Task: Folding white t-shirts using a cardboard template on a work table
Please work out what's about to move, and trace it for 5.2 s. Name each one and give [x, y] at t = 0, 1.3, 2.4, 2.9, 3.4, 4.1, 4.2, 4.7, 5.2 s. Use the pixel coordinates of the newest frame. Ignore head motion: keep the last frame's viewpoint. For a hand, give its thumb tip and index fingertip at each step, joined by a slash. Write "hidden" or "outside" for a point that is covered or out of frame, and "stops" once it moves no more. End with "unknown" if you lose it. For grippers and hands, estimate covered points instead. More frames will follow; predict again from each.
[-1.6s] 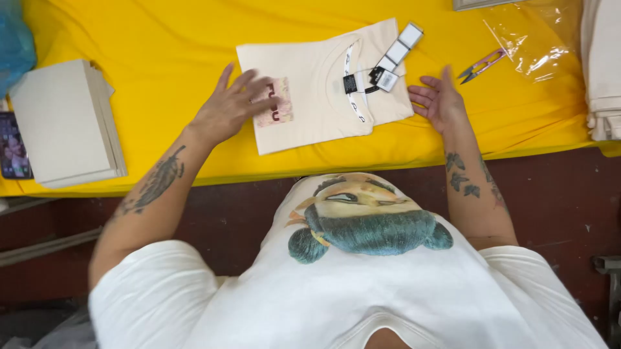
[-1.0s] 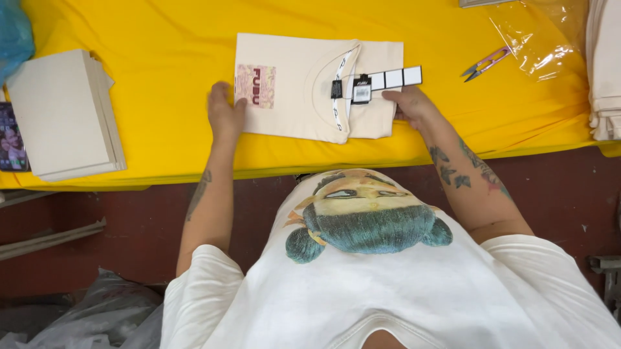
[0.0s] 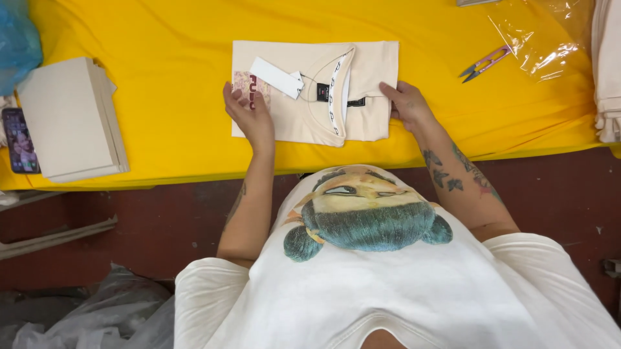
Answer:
folded cream FUBU t-shirt: [312, 91] [282, 86] [280, 85] [279, 84] [288, 91] [283, 92] [282, 95] [282, 89] [285, 88]
left hand: [255, 94]/[228, 84] [311, 103]/[312, 97] [332, 41]/[339, 35] [330, 43]/[333, 38] [331, 46]/[342, 40] [346, 85]/[344, 71] [343, 95]/[338, 80] [331, 59]/[323, 40] [339, 49]/[341, 39]
right hand: [381, 83]/[381, 88] [327, 101]/[319, 77] [307, 111]/[295, 79] [317, 112]/[305, 90] [354, 71]/[353, 49] [347, 48]/[346, 49] [344, 47]/[345, 50] [342, 65]/[342, 57] [324, 98]/[318, 70]

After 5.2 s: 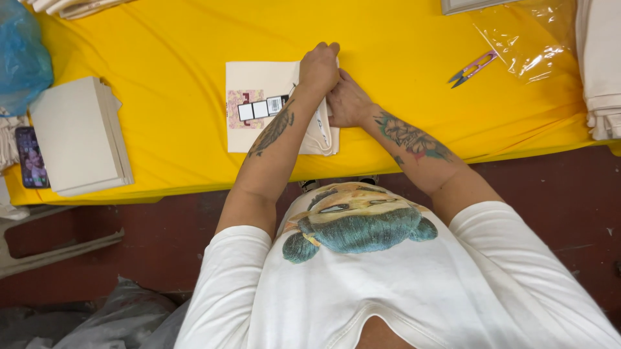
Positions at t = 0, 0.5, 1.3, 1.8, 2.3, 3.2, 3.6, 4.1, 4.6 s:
folded cream FUBU t-shirt: [279, 107] [278, 99] [277, 101] [279, 104] [275, 107] [271, 107] [285, 111] [297, 100] [316, 101]
left hand: [332, 67]/[333, 58] [322, 140]/[338, 129] [331, 132]/[339, 129] [337, 142]/[344, 142] [330, 140]/[342, 144] [325, 53]/[326, 42] [278, 80]/[265, 62] [257, 110]/[256, 114] [259, 61]/[254, 70]
right hand: [318, 115]/[311, 89] [327, 144]/[323, 128] [333, 148]/[338, 149] [319, 138]/[306, 110] [293, 114]/[282, 89] [289, 103]/[283, 75] [317, 145]/[338, 118] [293, 105]/[292, 86] [287, 161]/[277, 125]

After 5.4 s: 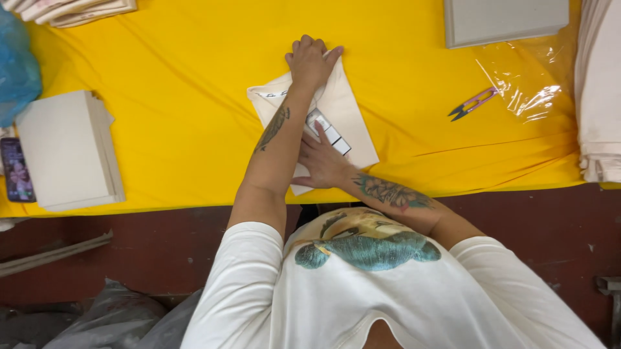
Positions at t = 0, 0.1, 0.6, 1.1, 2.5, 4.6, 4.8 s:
folded cream FUBU t-shirt: [318, 121] [319, 123] [319, 131] [317, 130] [309, 122] hidden outside
left hand: [341, 47]/[326, 52] [338, 48]/[330, 53] [317, 55]/[323, 59] [327, 61]/[330, 56] [258, 99]/[256, 97] unknown
right hand: [288, 182]/[282, 147] [289, 181]/[284, 149] [356, 82]/[353, 66] [341, 63]/[339, 58] [302, 56]/[308, 65] [281, 108]/[289, 100] [274, 107]/[285, 101]

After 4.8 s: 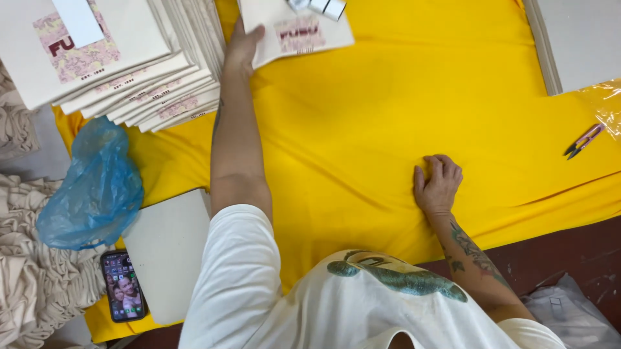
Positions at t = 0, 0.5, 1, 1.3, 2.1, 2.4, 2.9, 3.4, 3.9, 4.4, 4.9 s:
folded cream FUBU t-shirt: [296, 24] [285, 39] [296, 45] stops
left hand: [262, 24]/[250, 9] [254, 46]/[229, 14] [311, 146]/[308, 129] [344, 209]/[342, 200] outside outside outside outside [573, 271]/[567, 260] outside outside
right hand: [418, 166]/[427, 158] [419, 169]/[429, 160] [477, 180]/[489, 168] outside outside outside outside outside outside outside outside

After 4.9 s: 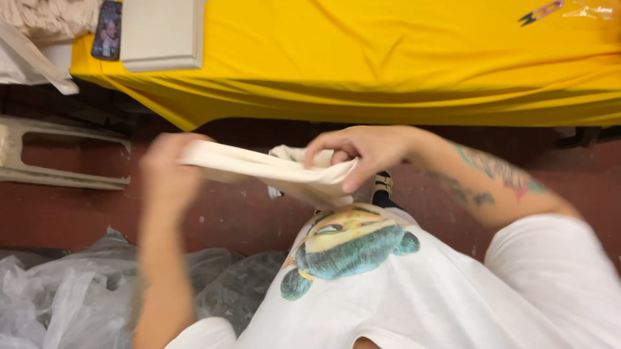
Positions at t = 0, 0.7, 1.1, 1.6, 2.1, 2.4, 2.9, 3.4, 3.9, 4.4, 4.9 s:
cream t-shirt with hang tag: [281, 170] [305, 226] [338, 139] [356, 7] [341, 43] [342, 4] [344, 25] [340, 16] [347, 10] stops
left hand: [194, 163]/[209, 143] [247, 259]/[254, 250] [221, 158]/[223, 153] outside outside [242, 12]/[221, 0] [224, 70]/[219, 72] [260, 43]/[253, 25] [198, 23]/[178, 12] [191, 34]/[188, 37] [189, 33]/[188, 33]
right hand: [345, 185]/[321, 154] [385, 179]/[379, 171] [433, 123]/[434, 109] outside unknown

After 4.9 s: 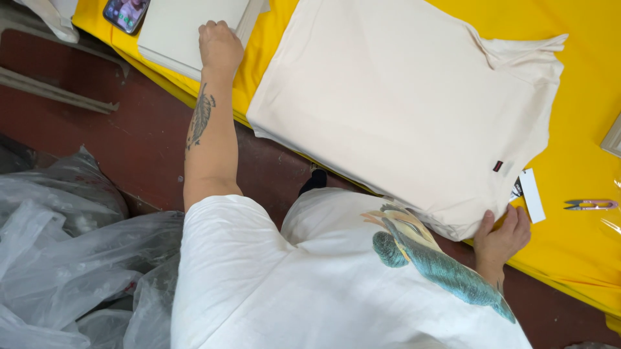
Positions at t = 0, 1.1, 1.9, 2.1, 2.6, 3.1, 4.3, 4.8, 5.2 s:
cream t-shirt with hang tag: [408, 111] [431, 87] [431, 87] [431, 87] [431, 87] [431, 87] [428, 122] [398, 116] [412, 109]
grey cardboard sheet: [192, 27] [459, 157] [465, 156] [462, 155] [473, 150] [474, 145] [478, 152] stops
left hand: [227, 36]/[225, 34] [475, 159]/[504, 136] [512, 129]/[519, 129] [508, 130]/[519, 129] [510, 125]/[520, 123] [510, 120]/[517, 116] [446, 160]/[455, 161] [360, 9]/outside [381, 45]/[389, 42]
right hand: [490, 211]/[510, 205] [478, 194]/[486, 184] [481, 252]/[473, 252] [485, 233]/[489, 232] [468, 153]/[494, 143] [473, 146]/[501, 135] [519, 157]/[534, 147] [496, 151]/[515, 153] [504, 152]/[516, 141]

